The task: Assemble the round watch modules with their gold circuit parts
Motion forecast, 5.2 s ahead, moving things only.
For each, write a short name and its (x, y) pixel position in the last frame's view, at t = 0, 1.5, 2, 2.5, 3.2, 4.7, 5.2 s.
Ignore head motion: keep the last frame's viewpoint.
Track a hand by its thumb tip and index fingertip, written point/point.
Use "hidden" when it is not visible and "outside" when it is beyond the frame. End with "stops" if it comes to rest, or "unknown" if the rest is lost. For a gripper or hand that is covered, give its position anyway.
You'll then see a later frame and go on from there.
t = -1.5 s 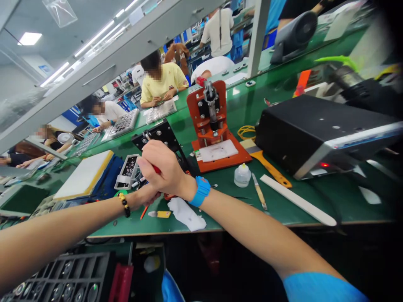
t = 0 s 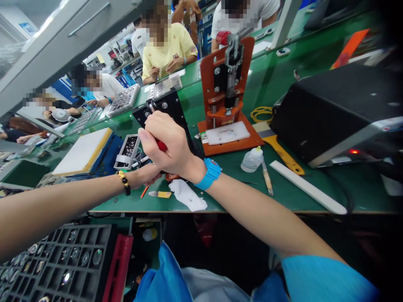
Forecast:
red-handled lever of black toggle press: (161, 145) (150, 149) (150, 149) (157, 148) (162, 147) (172, 141) (162, 126)
right hand: (141, 129)/(156, 148) (132, 134)/(147, 150) (134, 133)/(147, 149) (139, 129)/(153, 149) (140, 131)/(149, 149) (138, 125)/(155, 147) unknown

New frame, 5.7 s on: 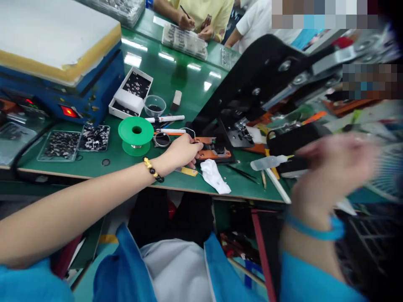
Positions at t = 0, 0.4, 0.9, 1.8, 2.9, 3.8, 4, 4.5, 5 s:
round black watch case: (219, 148) (222, 151) (220, 177) (251, 173) (232, 178) stops
left hand: (202, 145)/(197, 147) (210, 139)/(213, 147) (231, 188)/(214, 187) (195, 148)/(184, 146) (237, 185)/(232, 174) (227, 186)/(231, 170) (226, 185)/(231, 170) (233, 189)/(230, 171) (238, 191)/(228, 171)
right hand: (265, 174)/(251, 160) (220, 154)/(221, 152) (220, 182)/(226, 167) (245, 183)/(252, 164) (228, 188)/(234, 169) (229, 187)/(233, 171) (228, 187)/(233, 172) (228, 187)/(233, 171) (231, 190)/(235, 174)

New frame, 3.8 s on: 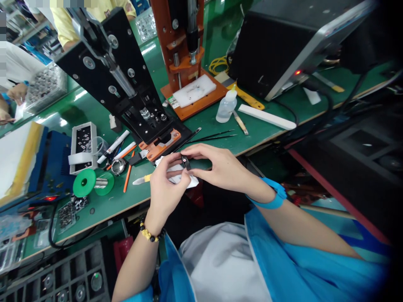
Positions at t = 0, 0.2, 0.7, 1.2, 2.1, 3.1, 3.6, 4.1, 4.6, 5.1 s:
left hand: (186, 170)/(182, 154) (185, 170)/(182, 154) (190, 171)/(182, 155) (192, 171)/(181, 156) (188, 170)/(181, 156) (186, 173)/(181, 160) (185, 174)/(182, 161) stops

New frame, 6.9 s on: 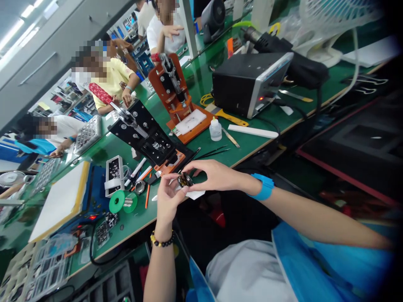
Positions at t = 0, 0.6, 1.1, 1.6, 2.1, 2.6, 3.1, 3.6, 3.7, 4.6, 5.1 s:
round black watch case: (188, 178) (189, 178) (192, 172) (192, 175) (197, 173) (208, 162) (202, 161) (171, 163) (139, 156) (70, 113) (81, 112)
round watch module with gold circuit: (183, 180) (184, 182) (179, 181) (182, 181) (181, 181) (182, 180) (177, 185) stops
left hand: (188, 187)/(178, 177) (189, 188)/(180, 178) (182, 186)/(174, 178) (188, 189)/(176, 175) (183, 181)/(175, 175) (183, 181)/(174, 176) (181, 183)/(176, 177) (141, 168)/(160, 172) (106, 150)/(137, 147) (71, 116)/(72, 107) (89, 115)/(84, 103)
right hand: (187, 191)/(182, 174) (190, 190)/(188, 175) (192, 185)/(188, 168) (192, 188)/(187, 170) (197, 185)/(192, 168) (210, 170)/(200, 158) (205, 171)/(195, 151) (174, 181)/(166, 156) (144, 179)/(130, 145) (93, 125)/(85, 116) (91, 115)/(89, 117)

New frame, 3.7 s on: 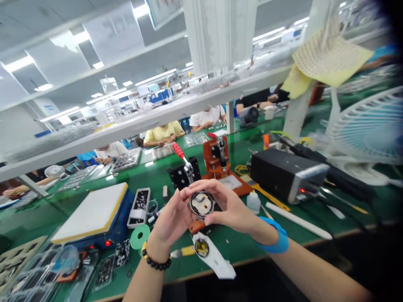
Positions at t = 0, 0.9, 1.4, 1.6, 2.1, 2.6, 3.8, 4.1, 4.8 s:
round black watch case: (201, 203) (166, 157) (171, 158) (173, 157) (176, 162) (178, 164) (181, 169) (180, 170) (167, 163)
left hand: (179, 189)/(196, 194) (168, 160)/(163, 151) (174, 161)/(170, 152) (175, 161)/(167, 148) (185, 165)/(179, 153) (187, 167)/(182, 152) (180, 163)/(184, 161) (180, 163)/(182, 162) (166, 157)/(167, 156)
right hand: (204, 226)/(196, 192) (176, 169)/(176, 163) (180, 163)/(178, 164) (179, 164)/(179, 167) (179, 159)/(179, 161) (193, 147)/(193, 149) (195, 137)/(195, 144) (195, 142)/(196, 147) (185, 158)/(181, 155)

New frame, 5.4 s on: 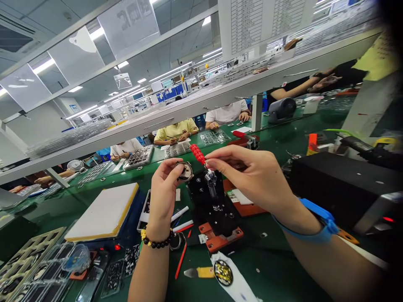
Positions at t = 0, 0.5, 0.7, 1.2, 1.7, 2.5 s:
left hand: (184, 163)/(182, 161) (182, 163)/(180, 160) (182, 163)/(180, 160) (180, 165)/(178, 162) (190, 170)/(183, 165) (182, 166)/(175, 161)
right hand: (207, 162)/(205, 160) (205, 166)/(211, 166) (206, 163)/(204, 163) (199, 173)/(196, 173) (199, 169)/(196, 171) (204, 161)/(202, 162)

